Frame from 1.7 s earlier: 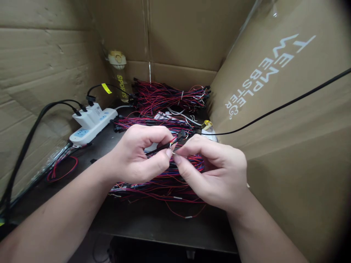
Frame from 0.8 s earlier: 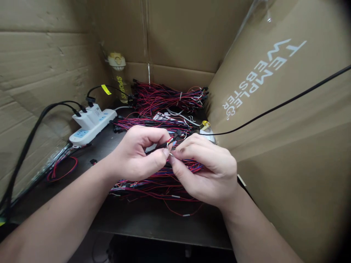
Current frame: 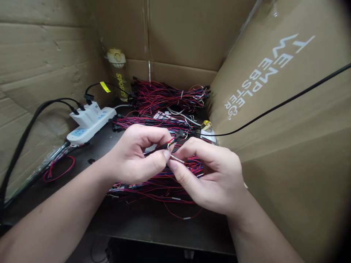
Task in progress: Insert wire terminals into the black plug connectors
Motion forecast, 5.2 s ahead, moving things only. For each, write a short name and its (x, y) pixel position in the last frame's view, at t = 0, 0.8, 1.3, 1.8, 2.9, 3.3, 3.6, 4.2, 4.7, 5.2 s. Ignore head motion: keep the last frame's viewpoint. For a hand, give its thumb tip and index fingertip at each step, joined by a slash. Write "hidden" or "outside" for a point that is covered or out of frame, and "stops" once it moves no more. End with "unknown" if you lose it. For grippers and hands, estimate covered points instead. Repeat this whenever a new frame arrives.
cable with black plug connector and white wire: (175, 140) (172, 136) (170, 135) (171, 133) (175, 141) (176, 138) (173, 129) (162, 127) (159, 139) (165, 135)
left hand: (169, 155)/(160, 160) (168, 152)/(160, 158) (163, 147)/(161, 153) (165, 146)/(163, 152) (169, 152)/(162, 160) (170, 149)/(166, 156) (170, 146)/(165, 151) (180, 153)/(177, 153) (178, 163)/(172, 165) (171, 151)/(160, 158)
right hand: (171, 163)/(175, 167) (172, 157)/(171, 156) (175, 154)/(171, 151) (174, 155)/(174, 156) (170, 157)/(173, 163) (170, 151)/(172, 160) (164, 155)/(168, 153) (178, 147)/(182, 174) (183, 159)/(188, 179) (188, 150)/(191, 173)

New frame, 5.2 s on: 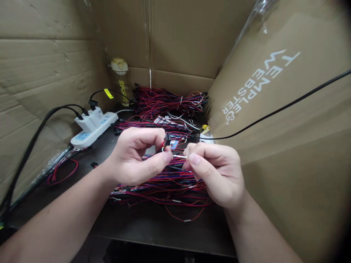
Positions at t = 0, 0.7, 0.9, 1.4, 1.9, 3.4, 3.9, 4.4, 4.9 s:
cable with black plug connector and white wire: (167, 140) (171, 139) (172, 140) (176, 140) (171, 134) (174, 137) (177, 140) (177, 133) (177, 132)
left hand: (172, 155)/(163, 162) (174, 154)/(163, 162) (174, 154)/(165, 161) (174, 155)/(163, 163) (173, 148)/(161, 156) (172, 149)/(165, 158) (170, 150)/(164, 159) (175, 145)/(167, 152) (177, 149)/(174, 150)
right hand: (188, 155)/(191, 176) (178, 160)/(176, 165) (178, 161)/(176, 167) (178, 160)/(176, 167) (177, 152)/(174, 154) (175, 157)/(177, 154) (177, 151)/(176, 161) (178, 154)/(177, 152) (178, 149)/(177, 162)

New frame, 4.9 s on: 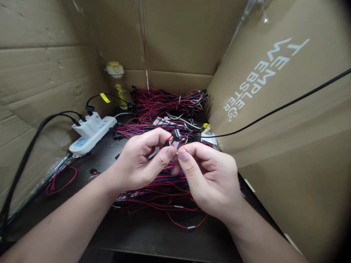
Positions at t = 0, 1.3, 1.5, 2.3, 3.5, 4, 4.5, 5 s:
cable with black plug connector and white wire: (174, 136) (163, 135) (163, 133) (174, 137) (174, 140) (175, 139) (177, 140) (174, 140)
left hand: (175, 153)/(172, 155) (169, 150)/(164, 154) (170, 142)/(163, 148) (177, 146)/(170, 149) (177, 153)/(173, 150) (179, 152)/(173, 152) (178, 152)/(174, 153) (178, 153)/(171, 153)
right hand: (176, 154)/(176, 168) (187, 153)/(184, 170) (183, 157)/(183, 167) (182, 153)/(178, 157) (181, 158)/(181, 157) (182, 155)/(179, 159) (180, 154)/(181, 172) (179, 160)/(179, 158)

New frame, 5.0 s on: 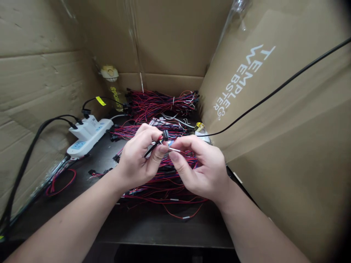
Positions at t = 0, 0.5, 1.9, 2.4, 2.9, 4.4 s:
cable with black plug connector and white wire: (165, 137) (164, 140) (161, 139) (162, 138) (162, 138) (148, 144)
left hand: (169, 148)/(164, 148) (168, 155)/(166, 152) (164, 150)/(161, 151) (166, 149)/(162, 149) (167, 145)/(163, 146) (171, 153)/(167, 149)

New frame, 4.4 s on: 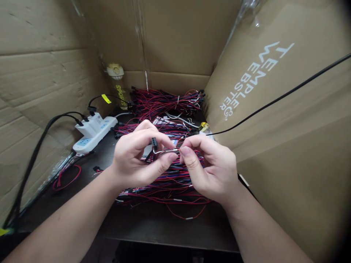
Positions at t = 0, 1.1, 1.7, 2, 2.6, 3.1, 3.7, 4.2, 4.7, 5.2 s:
cable with black plug connector and white wire: (155, 144) (152, 148) (156, 143) (157, 145) (151, 141) (150, 150) (152, 136) (149, 155) (154, 141) (151, 139)
left hand: (178, 154)/(175, 149) (181, 166)/(178, 150) (176, 156)/(177, 152) (184, 162)/(178, 158) (179, 158)/(158, 166) (182, 170)/(184, 164) (177, 160)/(161, 161) (183, 177)/(184, 161) (179, 167)/(172, 163) (180, 161)/(157, 166)
right hand: (182, 150)/(182, 156) (182, 157)/(185, 164) (185, 150)/(184, 162) (182, 153)/(188, 169) (183, 159)/(186, 174) (181, 162)/(184, 174) (180, 162)/(190, 178) (183, 161)/(192, 176) (183, 160)/(194, 175) (181, 164)/(188, 178)

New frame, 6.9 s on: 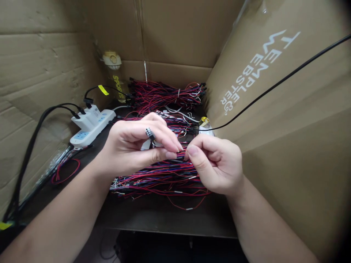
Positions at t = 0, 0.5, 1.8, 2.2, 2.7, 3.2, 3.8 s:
cable with black plug connector and white wire: (150, 134) (149, 137) (153, 140) (154, 139) (154, 139) (154, 140) (149, 138)
left hand: (179, 160)/(179, 157) (185, 164)/(188, 152) (183, 167)/(185, 166) (184, 167)/(172, 164) (184, 169)/(169, 159) (186, 167)/(177, 165) (181, 158)/(160, 160)
right hand: (186, 149)/(192, 164) (179, 148)/(182, 163) (184, 161)/(187, 176) (181, 163)/(188, 180) (181, 161)/(187, 177) (183, 161)/(191, 179) (184, 160)/(188, 178)

